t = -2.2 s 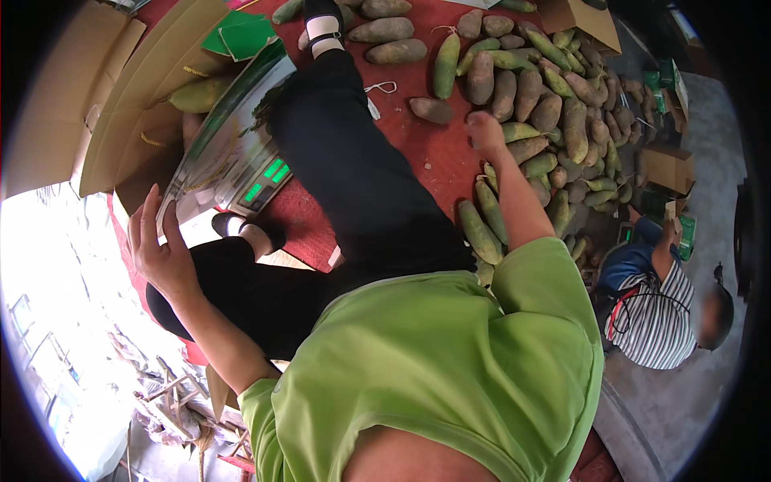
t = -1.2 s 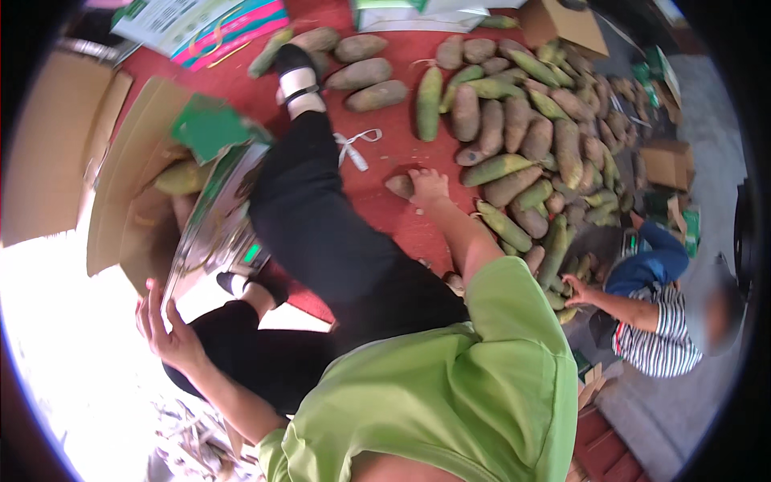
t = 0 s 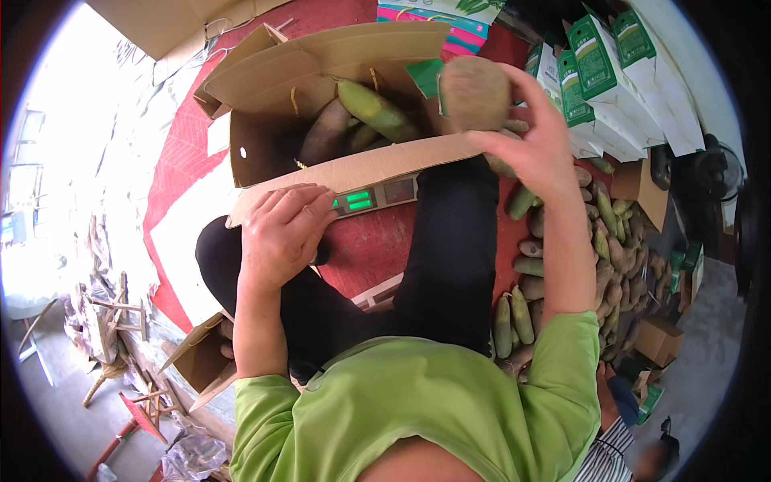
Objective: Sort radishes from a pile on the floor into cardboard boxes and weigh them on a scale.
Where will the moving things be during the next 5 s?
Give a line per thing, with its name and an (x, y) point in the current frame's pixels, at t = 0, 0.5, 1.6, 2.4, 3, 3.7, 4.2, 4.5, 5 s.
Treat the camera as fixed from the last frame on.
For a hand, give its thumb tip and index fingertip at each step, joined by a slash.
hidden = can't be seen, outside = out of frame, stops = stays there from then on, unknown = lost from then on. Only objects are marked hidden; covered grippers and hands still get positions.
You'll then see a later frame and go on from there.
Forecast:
short brown radish: (475, 94) (284, 126) hidden hidden hidden hidden hidden hidden hidden
green radish: (555, 302) (555, 302) (555, 302) (555, 302) (551, 304) (500, 285) (494, 269) (488, 269) (501, 260)
left hand: (331, 213)/(329, 199) (329, 212)/(326, 198) (277, 172)/(284, 159) (270, 164)/(275, 150) (277, 163)/(282, 149) (260, 163)/(265, 148) (256, 166)/(261, 151) (272, 168)/(280, 153) (297, 178)/(298, 166)
right hand: (475, 134)/(493, 70) (311, 114)/(312, 64) (451, 316)/(454, 315) (509, 296)/(511, 293) (547, 295)/(548, 293) (483, 302)/(480, 300) (504, 274)/(506, 274) (506, 268)/(501, 275) (502, 254)/(518, 252)

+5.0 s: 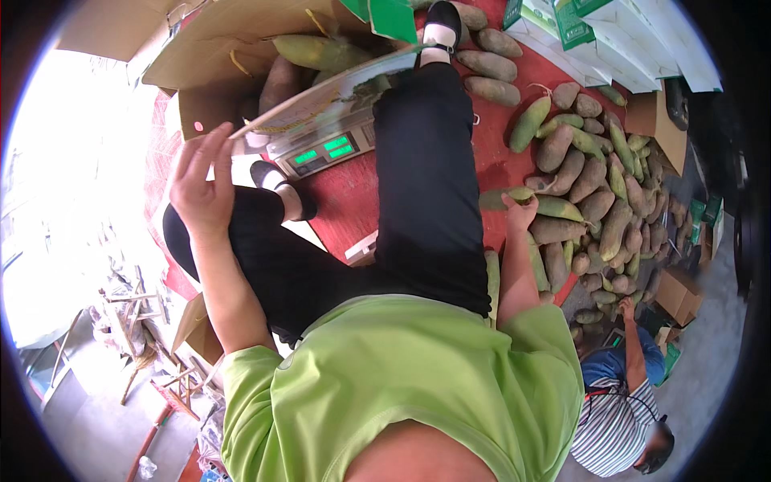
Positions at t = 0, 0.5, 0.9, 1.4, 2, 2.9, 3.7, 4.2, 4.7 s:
green radish: (505, 198) (555, 71) (258, 29) (237, 96) stops
green radish with long root: (319, 52) (319, 52) (319, 52) (319, 52) (319, 52) (319, 52) (278, 32) (600, 70) (508, 194)
left hand: (226, 142)/(224, 130) (246, 156)/(239, 151) (238, 152)/(235, 147) (207, 146)/(202, 134) (182, 146)/(181, 135) (234, 169)/(230, 167) (228, 168)/(225, 163) (204, 156)/(208, 146) (200, 168)/(201, 160)
right hand: (505, 191)/(523, 188) (555, 83)/(597, 66) (264, 20)/outside outside outside (293, 36)/(296, 19) (275, 45)/(269, 12) (615, 83)/(631, 62) (525, 184)/(526, 188)

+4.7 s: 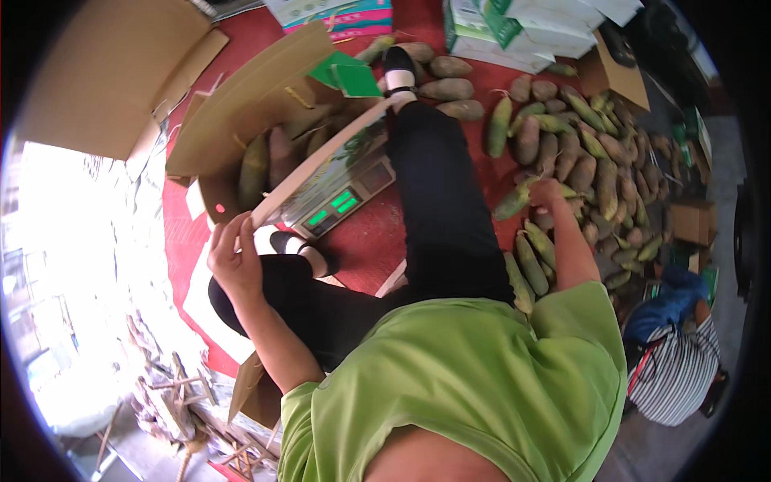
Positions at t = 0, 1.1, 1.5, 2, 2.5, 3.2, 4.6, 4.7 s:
green radish: (253, 171) (275, 172) (332, 110) stops
green and white cardboard box: (289, 145) (289, 145) (289, 145) (289, 145) (313, 130) (310, 119) (312, 113) (304, 116)
green and white cardboard box: (255, 392) (255, 392) (255, 392) (255, 392) (255, 392) (267, 385) (344, 413) (346, 422)
left hand: (246, 221)/(245, 215) (269, 219)/(263, 214) (241, 213)/(236, 207) (198, 225)/(199, 215) (213, 273)/(205, 264) (292, 332)/(291, 341) (413, 404)/(411, 399) (411, 401)/(407, 396)
right hand: (527, 186)/(530, 189) (293, 154)/(285, 151) (295, 87)/(281, 68) (388, 55)/(390, 55) (394, 43)/(392, 56) (397, 36)/(392, 48) (403, 34)/(396, 42) (394, 41)/(390, 50)

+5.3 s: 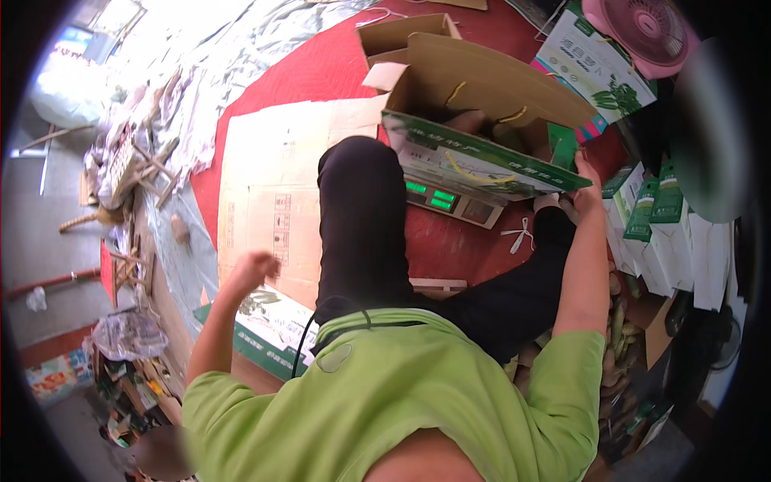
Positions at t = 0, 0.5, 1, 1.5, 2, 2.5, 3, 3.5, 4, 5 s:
green and white cardboard box: (484, 130) (483, 117) (480, 119) (345, 107) (237, 231) (262, 299) (247, 306) (289, 298) stops
left hand: (277, 267)/(281, 271) (377, 133)/(379, 124) (378, 95)/(387, 100) (255, 115)/(267, 113) (181, 237)/(197, 235) (209, 292)/(216, 293) (183, 306)/(186, 301) (226, 182)/(227, 166) (506, 190)/(526, 187) (495, 199)/(503, 193)
right hand: (579, 152)/(567, 154) (579, 148)/(563, 153) (582, 149)/(566, 151) (505, 74)/(493, 83) (311, 181)/(316, 191) (294, 286)/(308, 287) (288, 290)/(300, 284) (322, 178)/(317, 171) (627, 201)/(626, 194) (702, 215)/(712, 211)

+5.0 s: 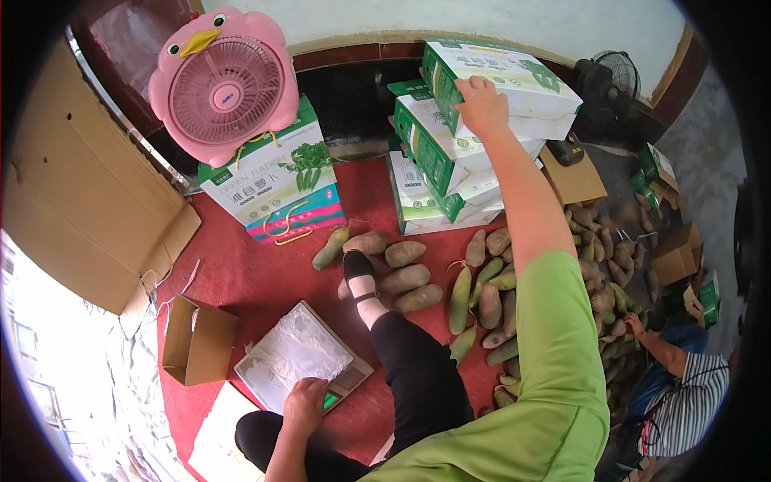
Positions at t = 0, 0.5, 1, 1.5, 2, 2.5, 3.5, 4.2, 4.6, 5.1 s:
green and white cardboard box: (504, 87) (505, 93) (500, 95) (502, 94) (498, 103) (569, 108) (245, 381) (265, 370) stops
left hand: (325, 396)/(326, 383) (325, 399)/(326, 387) (321, 400)/(322, 387) (311, 403)/(310, 394) (307, 416)/(306, 405) (302, 432)/(300, 421) (257, 448)/(252, 438) (262, 430)/(264, 427) (257, 426)/(259, 421) (239, 439)/(235, 432)
right hand: (461, 109)/(461, 87) (503, 143)/(507, 123) (418, 113)/(436, 97) (410, 84)/(440, 81) (433, 101)/(453, 96) (594, 96)/(588, 94) (272, 318)/(285, 332) (326, 314)/(327, 314) (325, 326)/(324, 319) (461, 329)/(461, 325)

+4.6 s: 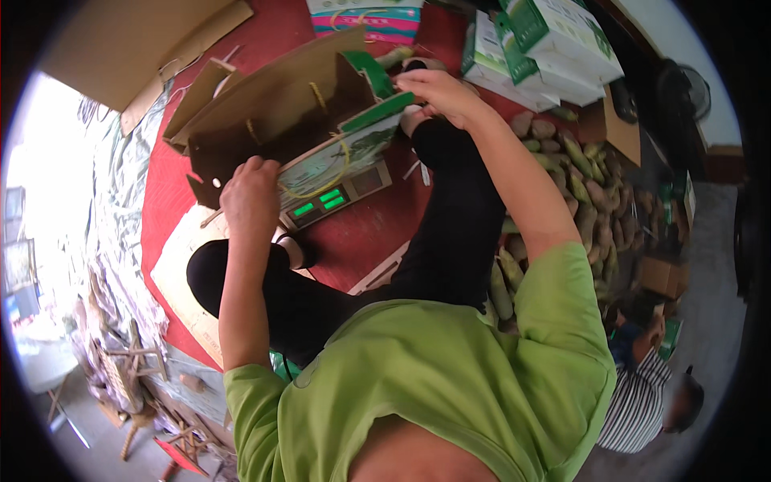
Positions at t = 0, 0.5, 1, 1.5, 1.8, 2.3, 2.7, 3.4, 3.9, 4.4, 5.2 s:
green radish with long root: (480, 201) (480, 201) (480, 201) (473, 203) (476, 199) (480, 152) (368, 24) hidden hidden hidden hidden
left hand: (270, 177)/(274, 172) (238, 196)/(236, 187) (248, 188)/(247, 180) (242, 205)/(244, 194) (240, 206)/(242, 193) (266, 184)/(267, 176) (270, 182)/(270, 178) (264, 184)/(269, 180) (264, 173)/(262, 167) (249, 176)/(242, 170) (260, 178)/(259, 173)
right hand: (402, 80)/(395, 82) (495, 170)/(493, 171) (466, 245)/(468, 243) (463, 197)/(472, 203) (463, 200)/(471, 207) (473, 171)/(485, 155) (396, 73)/(386, 11) (337, 118)/(318, 104) (497, 193)/(492, 186) (486, 270)/(497, 263) (466, 266)/(466, 264)

